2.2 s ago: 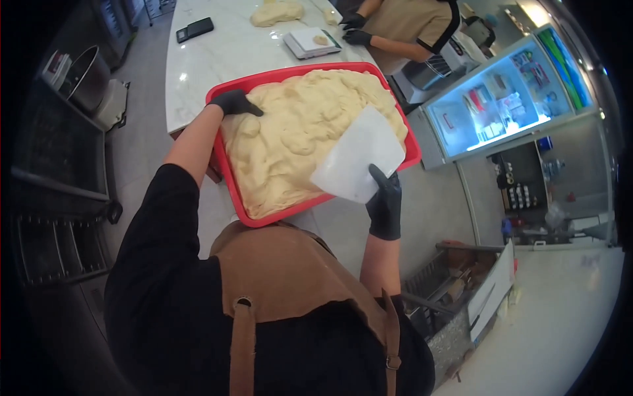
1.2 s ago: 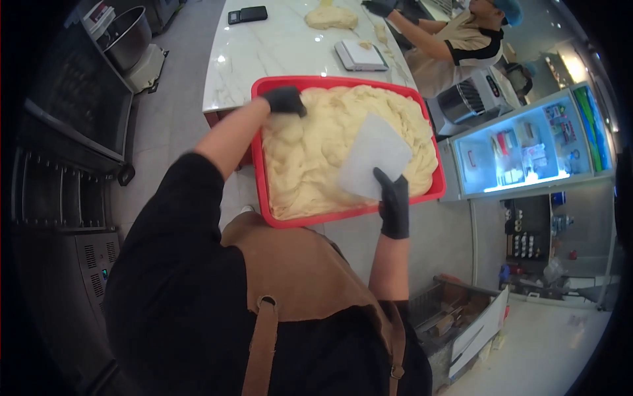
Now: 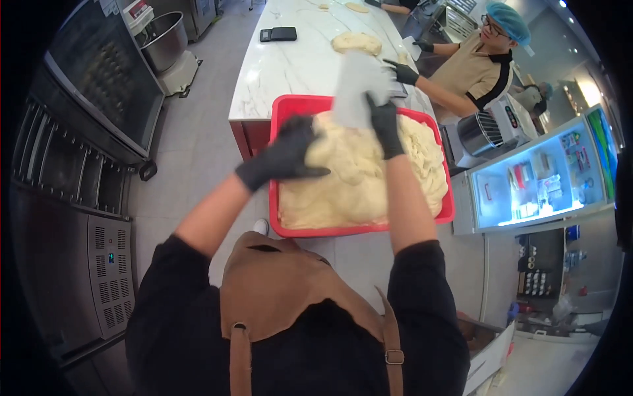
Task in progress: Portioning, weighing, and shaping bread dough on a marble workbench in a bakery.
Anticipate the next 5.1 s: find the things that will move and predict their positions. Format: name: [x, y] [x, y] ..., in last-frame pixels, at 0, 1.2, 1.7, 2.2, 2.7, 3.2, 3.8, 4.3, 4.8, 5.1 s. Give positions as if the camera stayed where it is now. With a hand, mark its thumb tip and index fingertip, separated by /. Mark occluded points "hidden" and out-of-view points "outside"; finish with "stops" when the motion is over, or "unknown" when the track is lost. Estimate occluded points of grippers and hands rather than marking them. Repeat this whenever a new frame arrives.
white plastic dough scraper: [359, 91] [303, 139] [248, 206] [200, 112] [322, 187] [316, 183] [321, 188] [328, 169] [307, 181] [264, 101]
large lump of dough: [305, 178] [206, 143] [223, 55] [316, 132] [251, 142] [217, 109] [257, 88] [284, 51] [301, 31] [293, 56]
left hand: [322, 174]/[325, 131] [136, 130]/[206, 58] outside [300, 176]/[301, 146] [216, 114]/[223, 94] [235, 93]/[243, 80] [199, 6]/[215, 0] unknown
right hand: [363, 100]/[367, 93] [308, 145]/[310, 141] [285, 208]/[281, 189] [218, 137]/[218, 91] [332, 182]/[336, 175] [311, 190]/[318, 191] [321, 180]/[335, 183] [334, 176]/[338, 181] [303, 202]/[326, 210] [270, 102]/[282, 110]

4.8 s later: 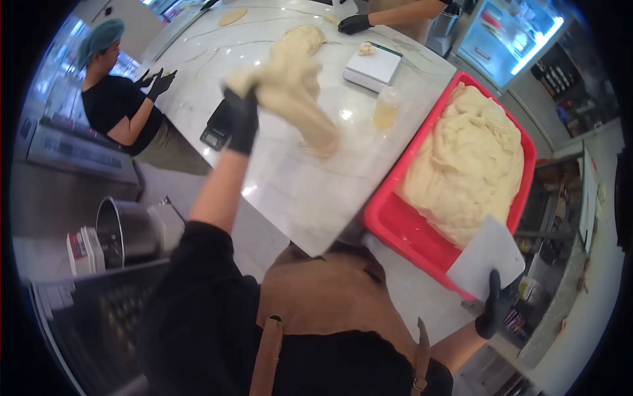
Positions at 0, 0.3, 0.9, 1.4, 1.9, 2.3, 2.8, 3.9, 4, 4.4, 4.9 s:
white plastic dough scraper: [487, 259] [330, 204] [359, 100] [340, 182] [312, 185] [328, 98] [339, 111] [315, 196] stops
large lump of dough: [292, 99] [293, 125] [258, 82] [294, 108] [306, 116] [293, 103] stops
long strip of dough: hidden hidden hidden hidden hidden hidden [336, 149] [340, 128] [320, 141] [277, 154] [294, 155]
left hand: [244, 94]/[244, 85] [272, 142]/[268, 132] [221, 23]/[241, 21] [270, 99]/[260, 83] [300, 90]/[303, 88] [287, 90]/[276, 74] [304, 110]/[297, 85] [336, 118]/[351, 117] [319, 129]/[334, 128] [225, 172]/[251, 151] [268, 177]/[268, 141]
right hand: [491, 272]/[504, 259] [349, 206]/[356, 193] [385, 111]/[381, 94] [353, 192]/[368, 186] [327, 191]/[340, 189] [327, 105]/[332, 108] [340, 112]/[351, 114] [336, 182]/[349, 181] [343, 167]/[346, 151] [396, 167]/[387, 134] [323, 194]/[366, 199]

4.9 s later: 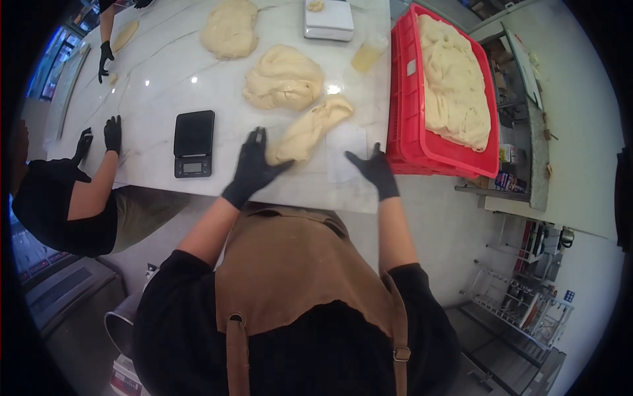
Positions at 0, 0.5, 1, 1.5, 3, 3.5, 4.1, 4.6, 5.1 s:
white plastic dough scraper: [347, 156] [327, 158] [374, 175] [379, 180] [357, 169] [369, 174] [278, 137] [245, 140] [252, 140]
long strip of dough: [309, 132] [306, 122] [375, 45] [346, 142] [326, 144] [334, 152] [335, 129] [318, 143] [321, 140]
left hand: [287, 168]/[264, 133] [298, 141]/[299, 125] [385, 37]/[396, 19] [304, 180]/[293, 152] [237, 149]/[212, 129] [285, 184]/[284, 173] [278, 188]/[279, 176] [275, 201]/[277, 188] [280, 205]/[277, 192]
right hand: [347, 154]/[381, 140] [329, 150]/[347, 150] [388, 174]/[379, 162] [387, 185]/[383, 166] [366, 169]/[369, 157] [384, 171]/[386, 156] [293, 130]/[298, 120] [260, 134]/[265, 129] [266, 139]/[270, 128]

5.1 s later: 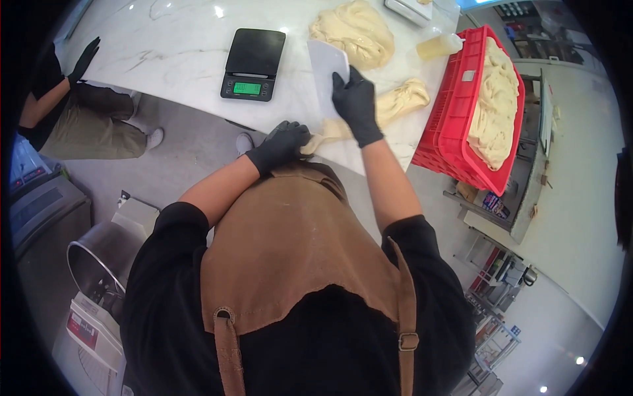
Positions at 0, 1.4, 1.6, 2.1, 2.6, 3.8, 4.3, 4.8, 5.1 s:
white plastic dough scraper: [328, 77] [330, 71] [327, 79] [338, 78] [352, 85] [341, 124] [338, 99] [345, 123] [337, 109]
long strip of dough: [388, 107] [394, 106] [389, 107] [393, 103] [409, 96] stops
small piece of dough: hidden hidden hidden hidden [260, 33] [253, 57] [253, 57] [253, 59] [321, 127]
small piece of dough: hidden hidden hidden hidden hidden [254, 29] [321, 124] [265, 39] [265, 39]
left hand: [309, 155]/[309, 141] [319, 142]/[318, 128] [310, 145]/[309, 135] [310, 151]/[303, 139] [263, 43]/[257, 25] [259, 29]/[254, 24] [324, 129]/[319, 115] [267, 63]/[262, 44] [324, 134]/[322, 120]
right hand: [330, 83]/[336, 74] [338, 66]/[344, 64] [333, 73]/[340, 70] [339, 80]/[343, 75] [364, 86]/[364, 81] [350, 120]/[355, 115] [346, 97]/[352, 95] [355, 119]/[360, 116] [347, 102]/[352, 102]

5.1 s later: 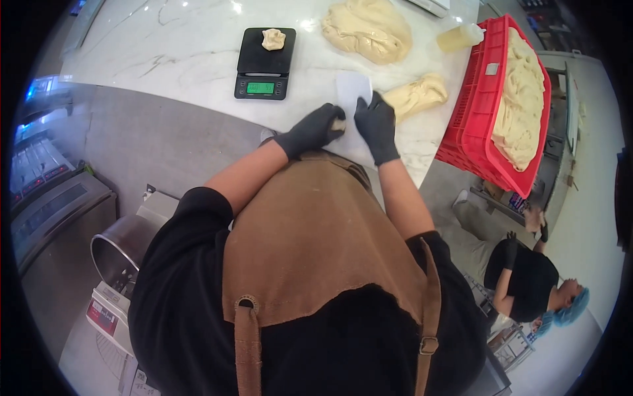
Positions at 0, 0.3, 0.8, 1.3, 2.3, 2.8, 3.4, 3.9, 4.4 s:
white plastic dough scraper: [353, 107] [373, 97] [362, 130] [358, 98] [400, 104] [414, 86] [364, 70] [492, 130] [431, 115]
long strip of dough: [410, 97] [410, 97] [410, 97] [410, 97] [410, 97] [392, 119] [385, 108] [435, 99] [398, 118]
small piece of dough: [338, 125] [281, 81] [255, 63] [255, 63] hidden hidden hidden hidden hidden
small piece of dough: [273, 39] [273, 39] [328, 89] [297, 60] hidden hidden hidden hidden hidden
small piece of dough: hidden hidden hidden hidden [237, 25] [275, 53] stops
left hand: [341, 132]/[339, 118] [292, 68]/[284, 64] [330, 92]/[332, 81] [308, 71]/[298, 53] [256, 25]/[247, 19] [355, 133]/[362, 94] [337, 134]/[338, 115] [443, 112]/[441, 108] [347, 128]/[353, 106]
right hand: [363, 100]/[368, 99] [381, 95]/[386, 90] [367, 125]/[373, 124] [368, 93]/[373, 90] [409, 102]/[412, 98] [424, 86]/[428, 81] [374, 67]/[381, 59] [511, 147]/[515, 135] [447, 118]/[450, 112]

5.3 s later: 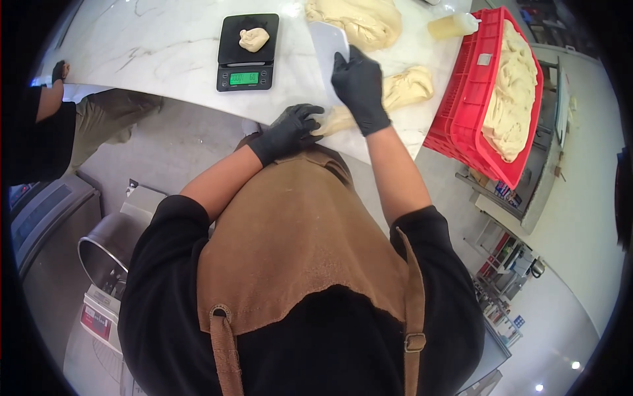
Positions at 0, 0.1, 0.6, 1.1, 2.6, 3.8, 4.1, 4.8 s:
white plastic dough scraper: [329, 59] [324, 73] [317, 88] [324, 104] [344, 126] [328, 63] [327, 77] [327, 88]
small piece of dough: hidden hidden [317, 137] [311, 132] [306, 103] hidden hidden hidden
left hand: [316, 136]/[319, 125] [317, 140]/[322, 131] [312, 139]/[319, 128] [306, 132]/[307, 121] [302, 107]/[298, 90] [333, 135]/[333, 117] [330, 139]/[332, 126] [325, 144]/[329, 134]
right hand: [333, 60]/[340, 57] [333, 63]/[340, 61] [333, 75]/[341, 72] [333, 98]/[339, 94] [358, 131]/[361, 122] [335, 57]/[341, 50] [339, 67]/[346, 55] [340, 78]/[348, 73]

